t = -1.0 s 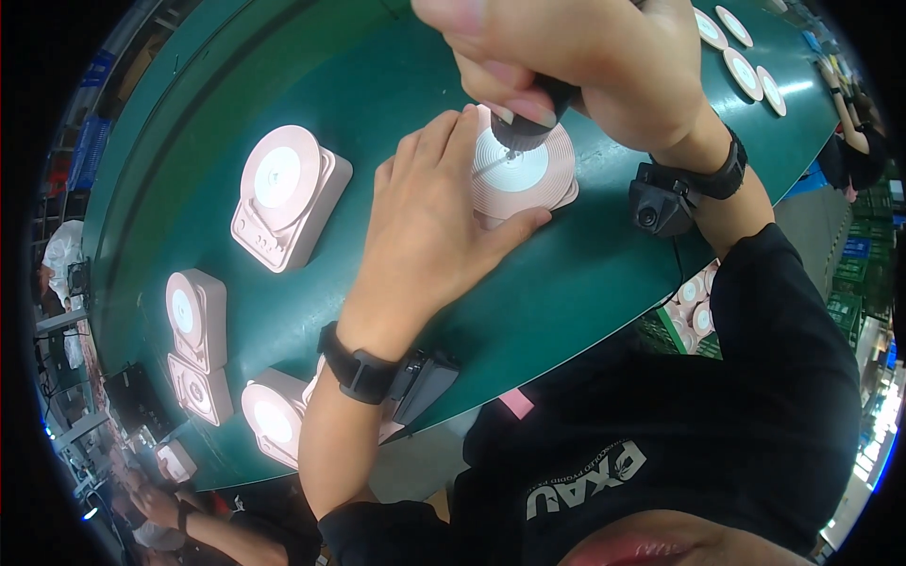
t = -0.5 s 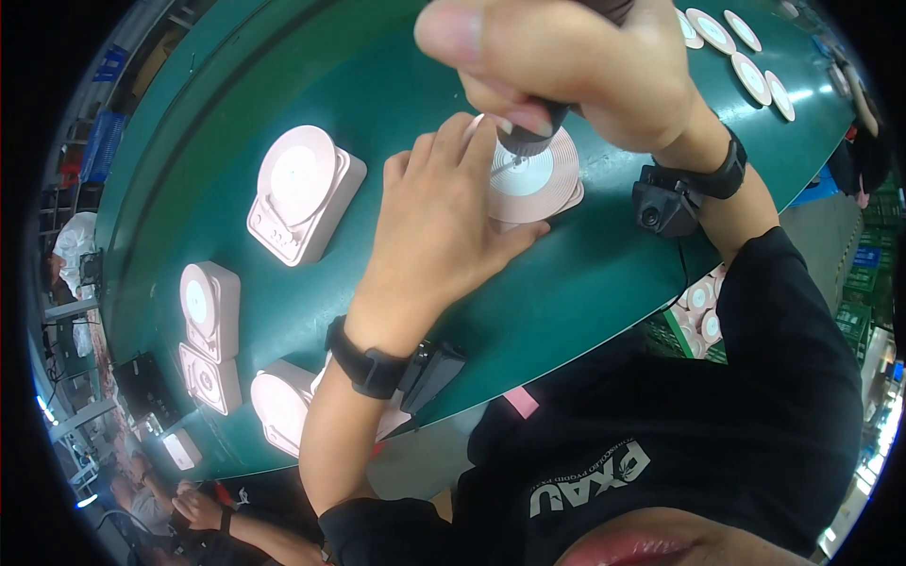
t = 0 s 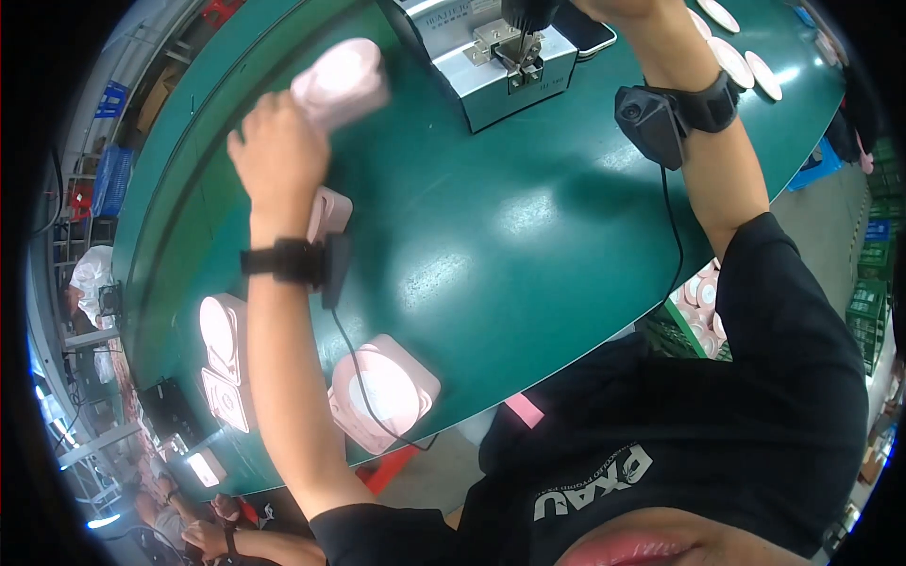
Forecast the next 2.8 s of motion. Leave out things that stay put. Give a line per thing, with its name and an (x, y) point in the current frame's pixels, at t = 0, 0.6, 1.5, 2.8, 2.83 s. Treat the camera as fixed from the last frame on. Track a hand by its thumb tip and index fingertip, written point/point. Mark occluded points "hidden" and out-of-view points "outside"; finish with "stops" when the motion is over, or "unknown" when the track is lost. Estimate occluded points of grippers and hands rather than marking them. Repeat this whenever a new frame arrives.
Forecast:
black electric screwdriver: (528, 14) (522, 80) (418, 216) (534, 13) (540, 16)
pink mini record player: (340, 85) (335, 44) hidden hidden hidden
pink mini record player: (330, 215) (435, 215) (476, 220) (314, 94) (314, 94)
left hand: (340, 132)/(303, 102) (437, 262)/(380, 173) (499, 250)/(452, 171) (397, 436)/(328, 370) (396, 435)/(326, 370)
right hand: outside outside (332, 174)/(338, 117) outside outside

